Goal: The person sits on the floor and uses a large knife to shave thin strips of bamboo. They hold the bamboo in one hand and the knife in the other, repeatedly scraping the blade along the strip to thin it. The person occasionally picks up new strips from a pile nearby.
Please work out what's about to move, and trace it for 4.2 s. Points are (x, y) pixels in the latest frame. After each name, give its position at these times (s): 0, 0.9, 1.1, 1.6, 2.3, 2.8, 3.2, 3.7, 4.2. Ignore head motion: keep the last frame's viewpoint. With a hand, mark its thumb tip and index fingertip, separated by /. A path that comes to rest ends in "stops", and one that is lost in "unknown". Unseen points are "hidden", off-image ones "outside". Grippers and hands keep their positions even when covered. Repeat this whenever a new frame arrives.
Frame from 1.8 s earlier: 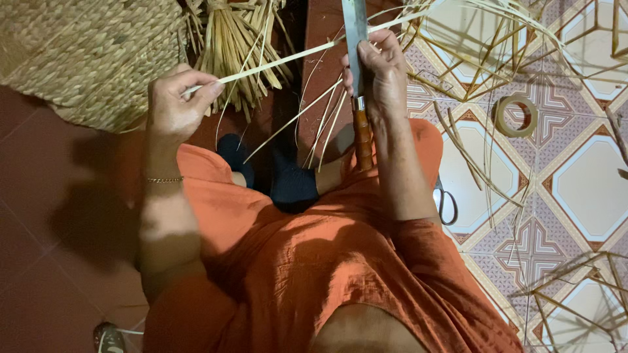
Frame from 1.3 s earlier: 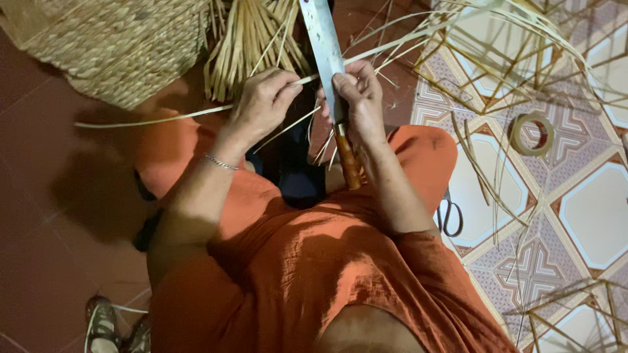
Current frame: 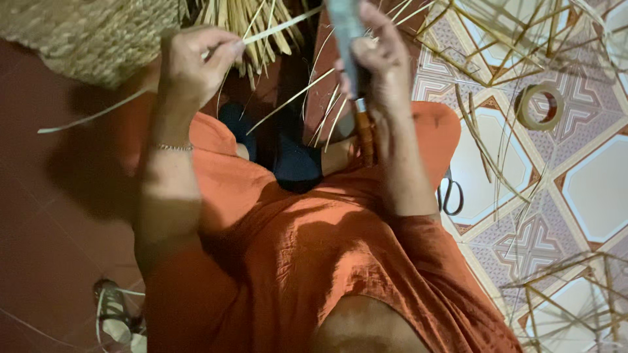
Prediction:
large knife with wooden handle: (354, 71) (350, 67) (378, 61) (345, 71) (341, 74) (319, 93) (333, 81) (316, 80) (358, 77)
thin pale bamboo strip: (245, 41) (236, 64) (236, 62) (221, 58) (286, 22) outside (297, 47) (354, 35) (327, 54)
left hand: (234, 42)/(237, 43) (253, 61)/(255, 60) (244, 59)/(247, 59) (252, 44)/(253, 42) (279, 47)/(272, 32) (219, 3)/(217, 3) (283, 59)/(284, 64) (291, 83)/(285, 84) (251, 87)/(253, 90)
right hand: (358, 44)/(363, 12) (351, 38)/(354, 29) (389, 27)/(390, 19) (352, 60)/(354, 29) (346, 52)/(343, 33) (326, 90)/(323, 51) (346, 85)/(345, 37) (327, 80)/(326, 63) (365, 58)/(368, 40)

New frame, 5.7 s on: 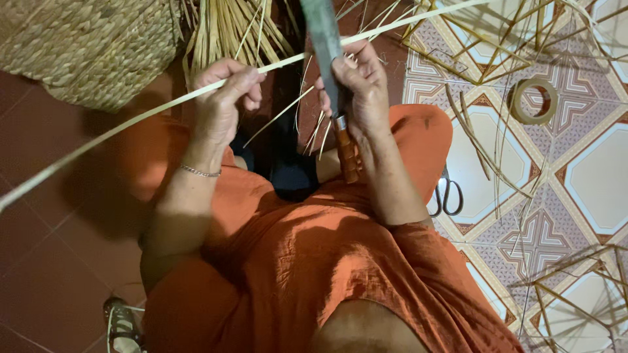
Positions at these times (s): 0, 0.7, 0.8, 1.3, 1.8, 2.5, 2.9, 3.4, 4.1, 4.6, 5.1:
large knife with wooden handle: (332, 83) (333, 82) (315, 87) (318, 83) (361, 75) (425, 59) (288, 90) (327, 85) (327, 81) (373, 75) (396, 84)
thin pale bamboo strip: (240, 77) (234, 82) (222, 90) (217, 91) (206, 87) (175, 80) (198, 85) (240, 62) (251, 64) (235, 63) (177, 48)
left hand: (253, 69)/(257, 80) (250, 67)/(256, 71) (265, 71)/(268, 78) (253, 75)/(253, 90) (231, 75)/(231, 89) (209, 61)/(214, 68) (249, 75)/(258, 79) (248, 61)/(253, 61) (238, 62)/(252, 66) (212, 60)/(228, 73) (144, 39)/(154, 39)
right hand: (337, 63)/(338, 52) (339, 57)/(342, 50) (321, 67)/(324, 58) (327, 64)/(328, 55) (362, 48)/(367, 40) (423, 53)/(429, 22) (301, 93)/(294, 60) (330, 67)/(322, 47) (331, 57)/(333, 45) (380, 45)/(386, 35) (407, 49)/(402, 48)

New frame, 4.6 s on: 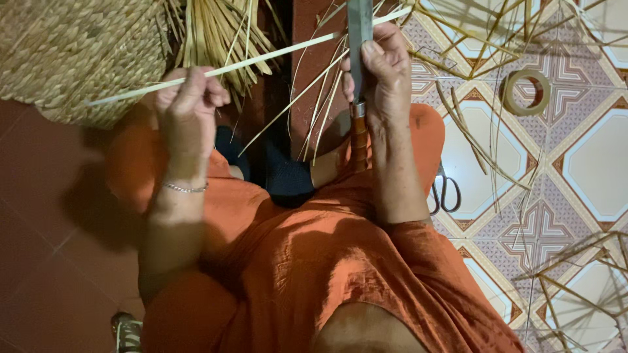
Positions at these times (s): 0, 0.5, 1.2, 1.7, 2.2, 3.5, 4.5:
large knife with wooden handle: (359, 74) (385, 81) (338, 107) (343, 120) (346, 101) (395, 97) (283, 81)
thin pale bamboo strip: (221, 71) (164, 59) outside hidden hidden hidden hidden
thin pale bamboo strip: (324, 73) (324, 73) (324, 73) (324, 73) (324, 73) (318, 75) outside
left hand: (198, 69)/(215, 80) (130, 52)/(140, 51) (355, 7)/(356, 9) unknown
right hand: (363, 43)/(369, 33) (393, 45)/(389, 45) (342, 86)/(336, 77) (342, 82)/(334, 72) (354, 74)/(346, 63) (408, 66)/(402, 49) (285, 75)/(269, 26)

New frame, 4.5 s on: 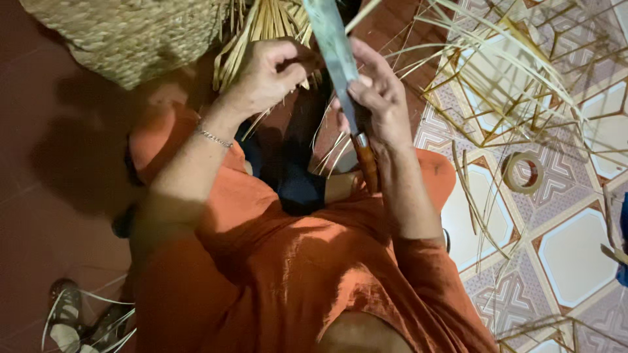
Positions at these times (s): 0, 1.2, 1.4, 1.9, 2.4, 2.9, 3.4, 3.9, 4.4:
large knife with wooden handle: (346, 93) (358, 88) (378, 92) (399, 93) (379, 93) (412, 96) (381, 94) (376, 92) (417, 101)
thin pale bamboo strip: (358, 20) (423, 46) (420, 51) (417, 54) (427, 55) (430, 60) (429, 59) (432, 62) (430, 66)
left hand: (305, 67)/(299, 77) (314, 92)/(317, 88) (304, 92)/(303, 93) (281, 79)/(280, 73) (315, 68)/(310, 74) (296, 71)/(297, 72) (320, 79)/(322, 74) (321, 85)/(315, 85) (301, 83)/(299, 86)
right hand: (352, 87)/(349, 48) (367, 85)/(364, 74) (383, 79)/(382, 68) (407, 68)/(408, 60) (388, 72)/(385, 61) (426, 71)/(425, 68) (393, 77)/(391, 72) (386, 84)/(384, 75) (427, 76)/(429, 76)

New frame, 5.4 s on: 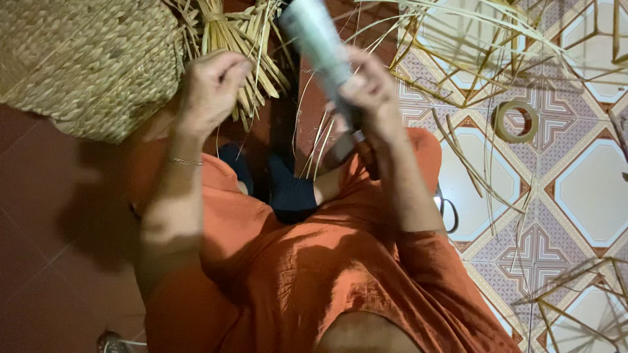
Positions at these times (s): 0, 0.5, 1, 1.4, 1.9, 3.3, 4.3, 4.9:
large knife with wooden handle: (337, 86) (329, 84) (312, 90) (347, 84) (375, 83) (413, 86) (314, 85) (341, 81)
thin pale bamboo strip: (365, 34) (346, 50) (336, 59) (318, 68) (340, 59) (315, 67) (309, 17) (349, 27)
left hand: (244, 64)/(247, 74) (273, 86)/(274, 88) (278, 90)/(279, 95) (263, 89)/(267, 89) (250, 88)/(253, 89) (232, 93)/(234, 97) (227, 36)/(229, 34) (253, 52)/(247, 43)
right hand: (344, 87)/(342, 56) (329, 66)/(327, 54) (318, 78)/(315, 70) (350, 62)/(350, 55) (381, 52)/(382, 51) (426, 45)/(427, 40) (321, 74)/(316, 30) (343, 55)/(337, 32)

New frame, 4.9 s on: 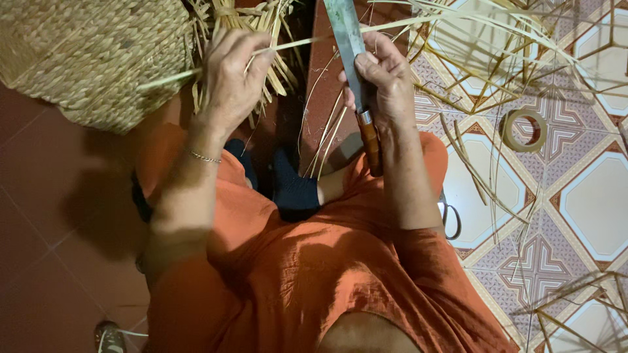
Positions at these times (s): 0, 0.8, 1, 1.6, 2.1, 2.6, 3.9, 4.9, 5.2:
large knife with wooden handle: (357, 83) (352, 85) (370, 83) (376, 85) (367, 83) (401, 86) (362, 126) (365, 134) (385, 130)
thin pale bamboo strip: (368, 29) (371, 44) (386, 43) (346, 57) (340, 63) (357, 60) (411, 31) (462, 26) hidden
left hand: (272, 49)/(267, 41) (286, 80)/(289, 82) (274, 80)/(278, 81) (262, 77)/(264, 74) (276, 82)/(276, 84) (254, 85)/(254, 88) (368, 25)/(378, 23) (447, 10)/(455, 4) (306, 87)/(308, 83)
right hand: (360, 57)/(355, 34) (354, 63)/(355, 54) (376, 57)/(377, 51) (383, 56)/(386, 53) (373, 61)/(375, 54) (411, 56)/(415, 54) (368, 108)/(360, 96) (372, 106)/(374, 85) (395, 109)/(392, 97)

